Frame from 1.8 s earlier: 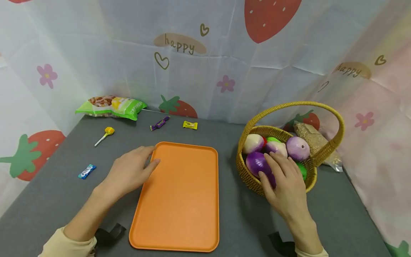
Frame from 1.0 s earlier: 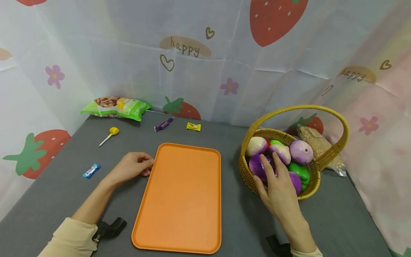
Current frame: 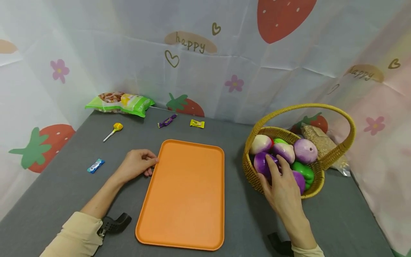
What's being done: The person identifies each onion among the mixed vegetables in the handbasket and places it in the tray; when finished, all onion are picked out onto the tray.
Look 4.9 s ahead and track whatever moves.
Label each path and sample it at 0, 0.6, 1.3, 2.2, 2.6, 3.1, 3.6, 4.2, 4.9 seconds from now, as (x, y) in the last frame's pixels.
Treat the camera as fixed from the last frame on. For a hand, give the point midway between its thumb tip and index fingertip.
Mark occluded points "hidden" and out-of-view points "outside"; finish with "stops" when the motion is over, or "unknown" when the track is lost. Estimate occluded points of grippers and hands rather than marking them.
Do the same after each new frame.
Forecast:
dark purple onion: (265, 163) (228, 171) (186, 202) (183, 202) stops
light purple onion: (296, 181) (296, 181) (296, 181) (296, 181) (296, 181) (296, 181) (290, 182) (293, 177) (240, 192)
right hand: (256, 163) (222, 170) (185, 204) (183, 204) (209, 185) (284, 168) (280, 173) (283, 168) (233, 187)

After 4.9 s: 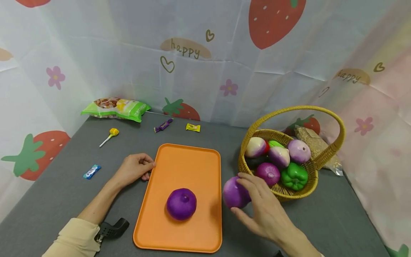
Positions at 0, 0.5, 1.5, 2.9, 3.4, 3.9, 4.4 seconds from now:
light purple onion: (236, 193) (209, 208) (206, 203) stops
right hand: (229, 189) (202, 206) (203, 199) (274, 144) (281, 139) (281, 151) (284, 147)

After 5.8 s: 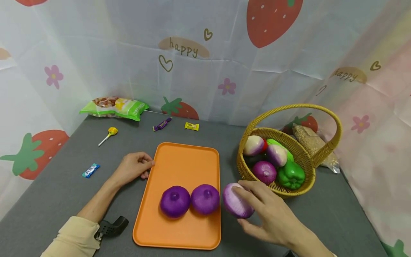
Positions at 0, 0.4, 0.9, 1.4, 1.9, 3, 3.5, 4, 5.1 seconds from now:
purple onion with pale base: (238, 201) (218, 226) (217, 212) (217, 212) (204, 212) (206, 201) stops
right hand: (230, 199) (212, 224) (209, 213) (207, 209) (204, 211) (206, 200) (206, 200) (242, 163) (268, 155)

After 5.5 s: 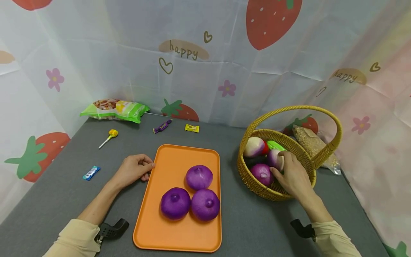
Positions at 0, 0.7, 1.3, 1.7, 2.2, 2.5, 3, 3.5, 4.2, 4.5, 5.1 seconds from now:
white and purple onion: (276, 160) (277, 163) (273, 159) (229, 198) (211, 228) (210, 229) (210, 216) (207, 210) stops
right hand: (268, 159) (268, 160) (264, 161) (224, 198) (206, 230) (205, 231) (206, 219) (204, 212) (204, 207) stops

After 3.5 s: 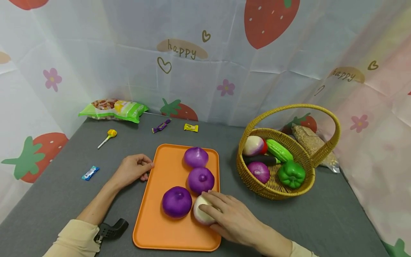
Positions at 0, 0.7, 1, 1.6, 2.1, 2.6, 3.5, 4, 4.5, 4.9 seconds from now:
magenta striped onion: (258, 172) (258, 172) (258, 172) (258, 172) (258, 172) (258, 172) (261, 171) (263, 163) (227, 201) (224, 223)
right hand: (203, 212) (204, 206) (204, 206) (205, 204) (230, 175) (249, 166) (254, 166) (254, 160) (222, 198) (217, 219)

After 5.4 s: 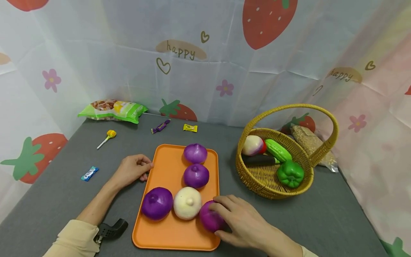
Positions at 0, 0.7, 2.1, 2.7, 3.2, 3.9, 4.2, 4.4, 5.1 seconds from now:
magenta striped onion: (213, 216) (212, 203) stops
white and purple onion: (252, 145) (252, 145) (252, 145) (252, 145) (250, 147) (255, 152) (250, 167) (236, 186) (202, 237)
right hand: (209, 214) (208, 204) (225, 175) (246, 141) (243, 145) (247, 150) (243, 165) (231, 185) (200, 235)

